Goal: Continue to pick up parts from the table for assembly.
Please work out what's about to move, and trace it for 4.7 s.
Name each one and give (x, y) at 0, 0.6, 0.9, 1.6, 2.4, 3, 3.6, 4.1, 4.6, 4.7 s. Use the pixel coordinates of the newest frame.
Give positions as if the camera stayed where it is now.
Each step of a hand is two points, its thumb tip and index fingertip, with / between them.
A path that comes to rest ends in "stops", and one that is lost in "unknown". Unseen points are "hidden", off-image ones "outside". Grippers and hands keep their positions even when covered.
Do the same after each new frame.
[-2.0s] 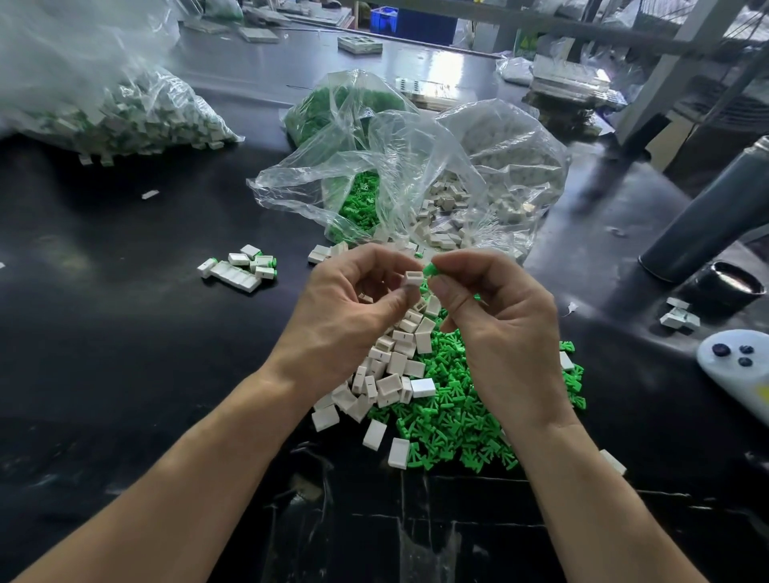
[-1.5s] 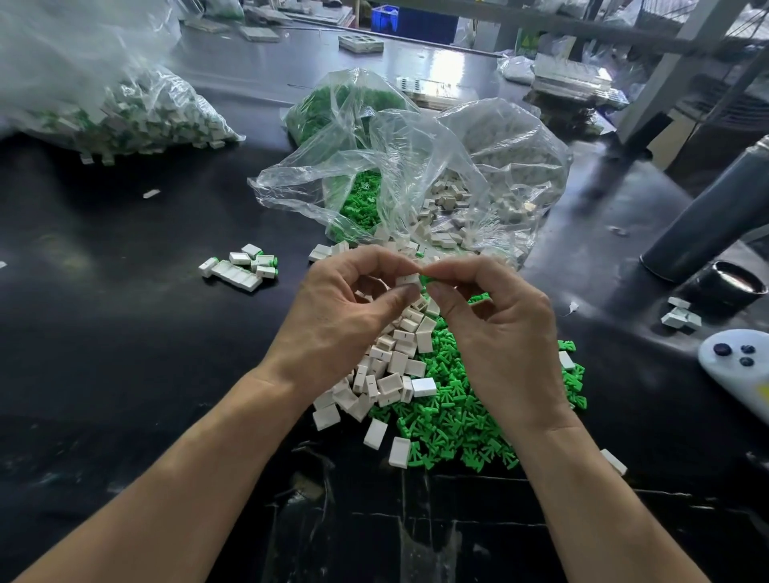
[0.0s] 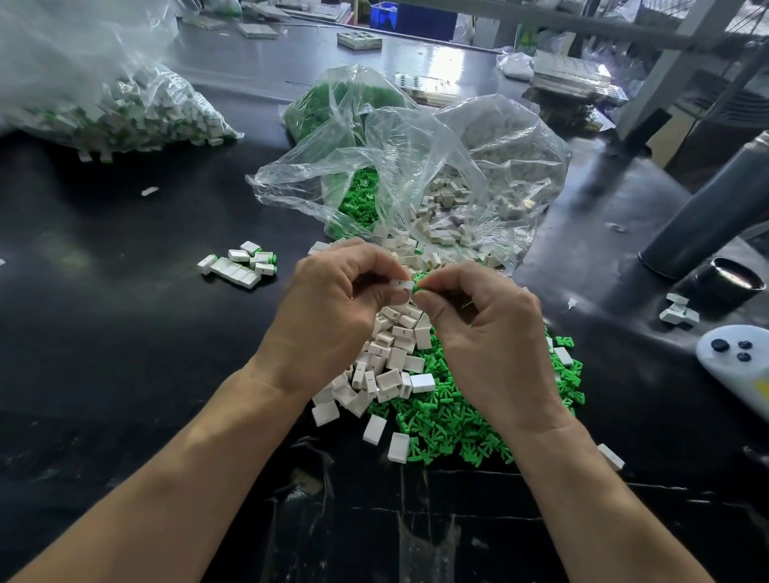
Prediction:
small white plastic housing: (404, 285) (408, 290) (412, 281) (411, 282) (416, 275) (413, 271) (414, 282) (421, 272) (415, 272) (423, 275)
small green plastic clip: (417, 286) (420, 283) (422, 281) (421, 281) (432, 274) (430, 274) (426, 283) (428, 277) (430, 271) (436, 273)
left hand: (400, 293)/(409, 281) (405, 293)/(412, 285) (409, 293)/(412, 279) (411, 291)/(414, 281) (413, 284)/(420, 264) (415, 286)/(421, 270) (409, 293)/(421, 277) (428, 289)/(429, 263) (423, 282)/(419, 269) (425, 286)/(420, 274)
right hand: (417, 299)/(420, 293) (421, 301)/(422, 298) (428, 291)/(424, 277) (427, 287)/(424, 284) (439, 276)/(432, 282) (431, 280)/(431, 268) (430, 291)/(426, 283) (438, 279)/(435, 266) (450, 261)/(423, 269) (450, 254)/(404, 292)

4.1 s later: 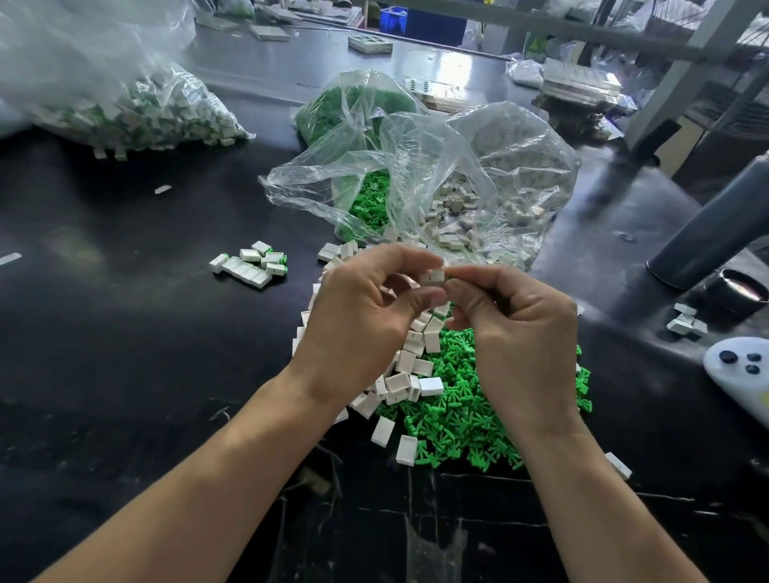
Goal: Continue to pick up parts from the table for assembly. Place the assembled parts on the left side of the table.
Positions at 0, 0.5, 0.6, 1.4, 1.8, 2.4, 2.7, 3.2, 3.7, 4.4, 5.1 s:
small white plastic housing: (433, 276) (428, 277) (435, 279) (458, 294) (465, 293) (467, 295) (465, 293) (464, 292) (451, 275) (435, 274) hidden
small green plastic clip: (440, 281) (442, 276) (448, 278) (468, 293) (475, 290) (477, 289) (474, 289) (473, 289) (462, 274) (447, 273) hidden
left hand: (440, 293)/(441, 268) (435, 287)/(432, 273) (437, 290)/(433, 279) (456, 298)/(455, 288) (472, 304)/(463, 292) (471, 304)/(468, 289) (470, 299)/(468, 292) (470, 297)/(466, 294) (459, 287)/(453, 278) (442, 284)/(437, 271) (275, 253)/(272, 255)
right hand: (450, 284)/(448, 271) (463, 266)/(435, 273) (463, 260)/(417, 296) (477, 250)/(439, 326) (481, 260)/(435, 305) (470, 265)/(429, 288) (471, 269)/(430, 283) (474, 269)/(424, 265) (493, 244)/(448, 298) (454, 271)/(449, 275) (464, 296)/(466, 303)

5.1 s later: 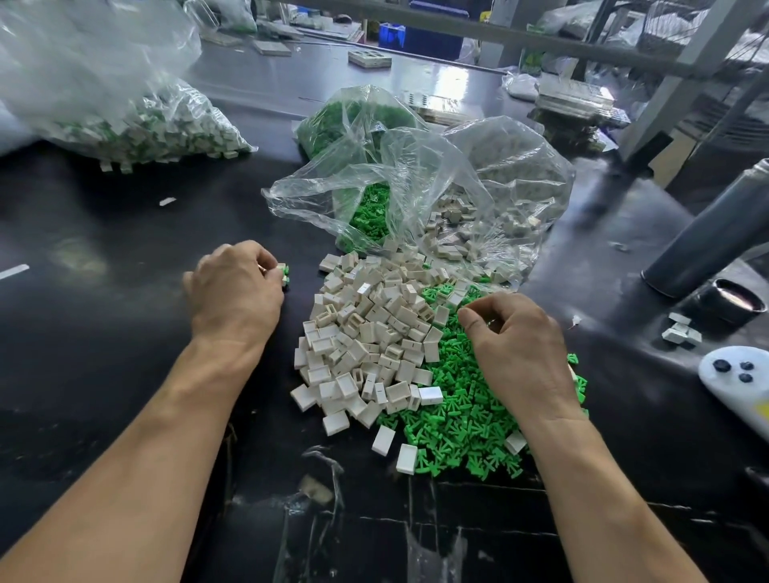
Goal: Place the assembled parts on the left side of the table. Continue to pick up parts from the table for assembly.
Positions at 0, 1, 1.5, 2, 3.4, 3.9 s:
small white plastic housing: hidden hidden hidden (373, 276) (419, 292) (422, 296)
left hand: (277, 264)/(274, 266) (332, 298)/(342, 288) (340, 292)/(343, 291) (381, 281)/(391, 260) (417, 304)/(411, 284) (419, 300)/(426, 287)
right hand: (462, 306)/(464, 313) (452, 327)/(453, 319) (462, 320)/(461, 303) (449, 321)/(453, 318) (443, 291)/(443, 286) (442, 292)/(445, 290)

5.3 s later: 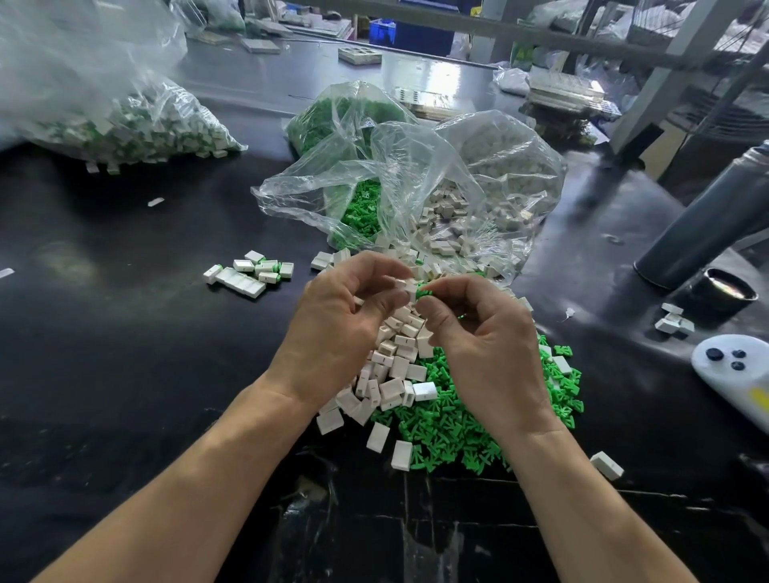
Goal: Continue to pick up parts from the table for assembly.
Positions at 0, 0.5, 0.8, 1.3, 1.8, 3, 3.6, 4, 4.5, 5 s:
small white plastic housing: (406, 286) (410, 294) (410, 295) (410, 290) (414, 291) (418, 289) (453, 301) stops
small green plastic clip: (422, 290) (424, 291) (425, 292) (423, 290) (426, 290) (431, 287) (466, 297) (463, 298) stops
left hand: (403, 296)/(411, 282) (401, 298)/(411, 294) (401, 301)/(411, 295) (403, 294)/(408, 290) (411, 297)/(414, 296) (415, 296)/(422, 286) (459, 313)/(451, 300) (461, 311)/(455, 301) (456, 305)/(452, 301) (457, 305)/(450, 302)
right hand: (420, 305)/(422, 296) (422, 302)/(423, 297) (420, 304)/(421, 298) (427, 300)/(424, 291) (432, 298)/(431, 292) (444, 280)/(431, 290) (466, 265)/(418, 306) (461, 272)/(420, 299) stops

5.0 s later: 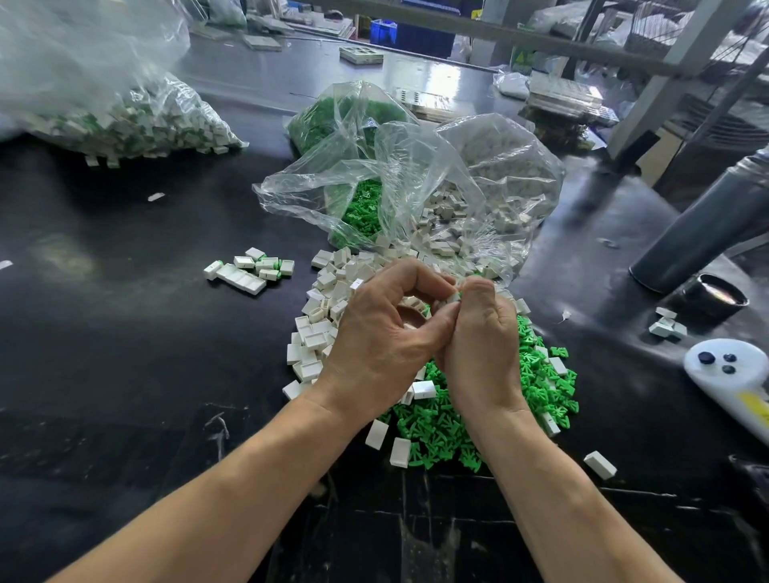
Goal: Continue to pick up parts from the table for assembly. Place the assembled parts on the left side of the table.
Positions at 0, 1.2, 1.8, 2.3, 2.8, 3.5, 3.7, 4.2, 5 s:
small white plastic housing: (452, 298) (424, 283) hidden hidden hidden hidden hidden hidden hidden
small green plastic clip: (459, 297) (431, 280) hidden hidden hidden hidden hidden hidden hidden
small white plastic housing: hidden hidden hidden hidden hidden hidden hidden (338, 253) (386, 256)
left hand: (457, 305)/(451, 302) (432, 294)/(426, 284) (335, 261)/(325, 252) (278, 278)/(284, 264) (302, 289)/(328, 245) (330, 271)/(328, 261) (332, 272)/(331, 264) (339, 252)/(341, 231) (394, 268)/(392, 250)
right hand: (460, 275)/(420, 303) (436, 280)/(432, 280) (452, 276)/(451, 286) (451, 280)/(450, 290) (461, 278)/(459, 290) (469, 291)/(468, 291) (466, 304)/(466, 306) (445, 308)/(454, 310) (454, 284)/(458, 289)

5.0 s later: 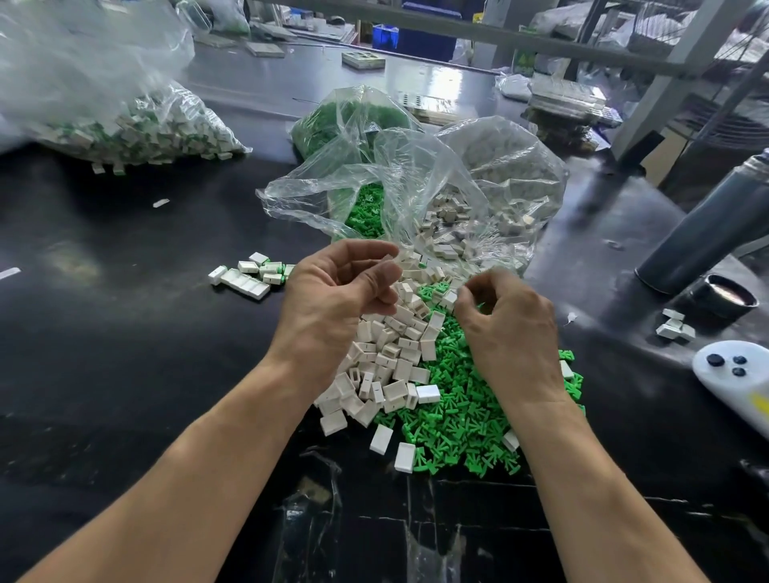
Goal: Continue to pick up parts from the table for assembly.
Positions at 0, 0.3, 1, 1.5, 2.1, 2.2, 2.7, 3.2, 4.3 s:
small white plastic housing: (389, 260) (399, 267) (416, 293) (415, 292) (416, 302) (415, 300) (419, 297) (419, 311) (429, 295)
small green plastic clip: hidden (439, 285) (433, 296) (431, 295) (435, 292) (436, 292) (440, 290) (434, 316) (441, 294)
left hand: (398, 271)/(395, 253) (406, 273)/(403, 265) (420, 299)/(425, 283) (414, 306)/(427, 282) (427, 314)/(435, 294) (424, 311)/(433, 293) (426, 308)/(435, 281) (422, 324)/(429, 303) (429, 301)/(435, 282)
right hand: (458, 287)/(462, 292) (437, 294)/(443, 276) (441, 293)/(435, 281) (435, 299)/(438, 288) (436, 295)/(426, 294) (431, 294)/(417, 305) (437, 295)/(426, 311) (432, 312)/(429, 328) (449, 287)/(436, 299)

